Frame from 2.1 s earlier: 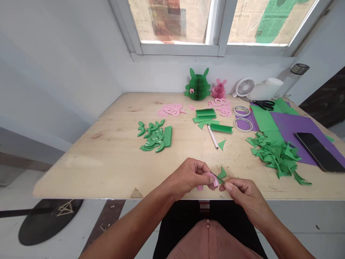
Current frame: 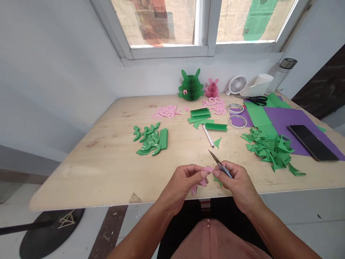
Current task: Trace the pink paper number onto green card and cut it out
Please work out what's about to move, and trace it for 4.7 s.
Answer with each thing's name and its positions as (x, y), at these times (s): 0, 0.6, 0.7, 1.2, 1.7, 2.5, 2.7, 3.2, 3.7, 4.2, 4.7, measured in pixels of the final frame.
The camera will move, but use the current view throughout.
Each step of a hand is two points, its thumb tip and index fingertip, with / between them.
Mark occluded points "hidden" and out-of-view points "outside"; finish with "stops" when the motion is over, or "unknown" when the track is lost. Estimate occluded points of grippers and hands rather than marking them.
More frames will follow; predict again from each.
pink paper number with green card backing: (204, 178) (206, 178) (205, 177) (207, 172) (205, 174) (199, 168) (200, 170) stops
small blue-handled thread snips: (221, 165) (225, 165) (226, 167) (219, 173) (217, 174) (215, 175) (223, 175) (215, 174) (218, 171) (215, 176) (215, 178)
left hand: (210, 171)/(211, 177) (208, 178)/(208, 185) (206, 177)/(208, 183) (207, 174)/(209, 177) (206, 169)/(205, 171) (199, 161)/(198, 166) (199, 163)/(199, 167) (202, 165)/(202, 171) (201, 163)/(201, 167) (201, 162)/(201, 168) (203, 163)/(204, 169)
right hand: (212, 171)/(217, 178) (217, 170)/(216, 174) (217, 173)/(215, 173) (209, 175)/(209, 182) (209, 176)/(210, 185) (218, 178)/(215, 187) (216, 179)/(215, 179) (208, 178)/(207, 173) (212, 176)/(211, 172) (221, 178)/(213, 184) (219, 180)/(213, 187)

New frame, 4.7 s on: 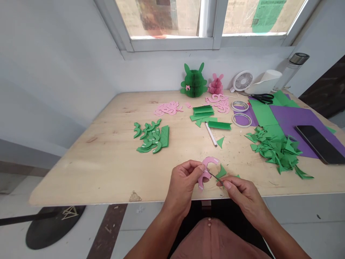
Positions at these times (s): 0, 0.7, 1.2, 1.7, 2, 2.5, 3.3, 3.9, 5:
right hand: (223, 182)/(216, 189) (223, 182)/(219, 193) (223, 183)/(217, 191) (223, 183)/(222, 197) stops

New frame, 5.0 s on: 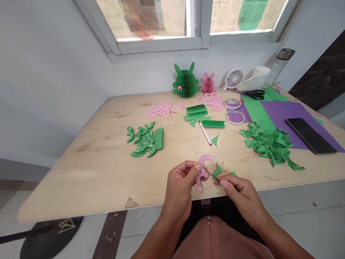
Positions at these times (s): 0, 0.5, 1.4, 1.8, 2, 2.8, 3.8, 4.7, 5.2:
pink paper number with green card backing: (203, 172) (203, 172) (203, 173) (203, 173) (204, 173) (204, 172) (204, 176) (211, 187) (212, 187)
small blue-handled thread snips: (216, 178) (216, 179) (216, 179) (216, 180) (216, 180) (216, 178) (230, 171) (224, 168) (225, 168)
left hand: (204, 165)/(203, 170) (204, 165)/(203, 171) (203, 166)/(204, 172) (204, 166)/(204, 172) (204, 165)/(204, 172) (205, 165)/(204, 170) (205, 168)/(205, 174) (214, 182)/(212, 186) (216, 184)/(213, 189)
right hand: (220, 181)/(217, 193) (220, 181)/(217, 194) (220, 181)/(222, 197) (220, 182)/(221, 196) (220, 182)/(220, 196) (220, 181)/(217, 192) (232, 174)/(223, 176) (216, 171)/(225, 181) (217, 172)/(224, 182)

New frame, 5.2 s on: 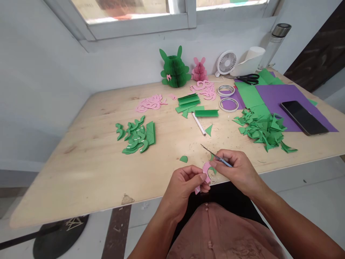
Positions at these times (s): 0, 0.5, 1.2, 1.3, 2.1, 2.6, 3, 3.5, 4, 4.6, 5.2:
pink paper number with green card backing: (205, 177) (199, 170) (196, 174) (196, 174) (196, 174) stops
small blue-handled thread snips: (218, 158) (225, 157) (215, 177) (215, 177) (213, 176) (215, 176) (214, 176) (214, 178) (216, 177) stops
left hand: (209, 174)/(206, 179) (201, 168)/(199, 174) (198, 173)/(198, 180) (198, 173)/(197, 180) (199, 173)/(197, 179) stops
right hand: (210, 162)/(218, 171) (228, 158)/(218, 165) (213, 181)/(207, 182) (213, 181)/(207, 182) (213, 180)/(204, 181) (213, 180)/(207, 180) (213, 181)/(208, 184) (214, 181)/(205, 184) (214, 181)/(209, 184) (216, 182)/(211, 185) (216, 181)/(213, 186)

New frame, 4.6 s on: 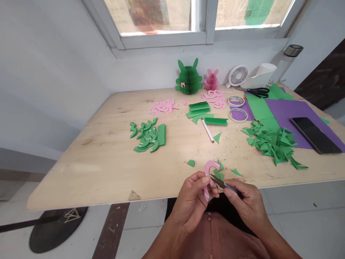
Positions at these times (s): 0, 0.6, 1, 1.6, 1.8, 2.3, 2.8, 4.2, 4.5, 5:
right hand: (224, 189)/(218, 192) (224, 188)/(219, 193) (225, 187)/(219, 193) (224, 187)/(218, 192) (224, 188)/(218, 193) (224, 188)/(219, 195) (224, 186)/(220, 198) (224, 185)/(217, 190) (225, 184)/(220, 196) (225, 183)/(221, 199)

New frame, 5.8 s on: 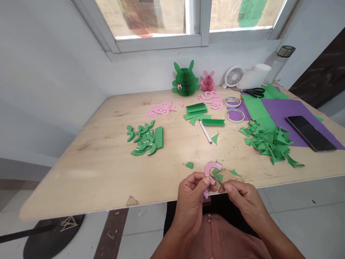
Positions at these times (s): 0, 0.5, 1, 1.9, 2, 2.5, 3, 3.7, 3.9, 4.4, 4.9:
small blue-handled thread snips: (222, 185) (222, 185) (222, 185) (222, 183) (222, 183) (222, 184) (222, 185) (227, 181) (234, 184) (220, 180) (232, 175)
right hand: (225, 185)/(221, 203) (224, 186)/(221, 202) (224, 185)/(223, 204) (224, 185)/(220, 197) (224, 185)/(221, 199) (224, 185)/(222, 202) (224, 186)/(221, 201) (229, 183)/(224, 193) (224, 186)/(220, 185) (217, 179)/(211, 179) (224, 177)/(223, 182)

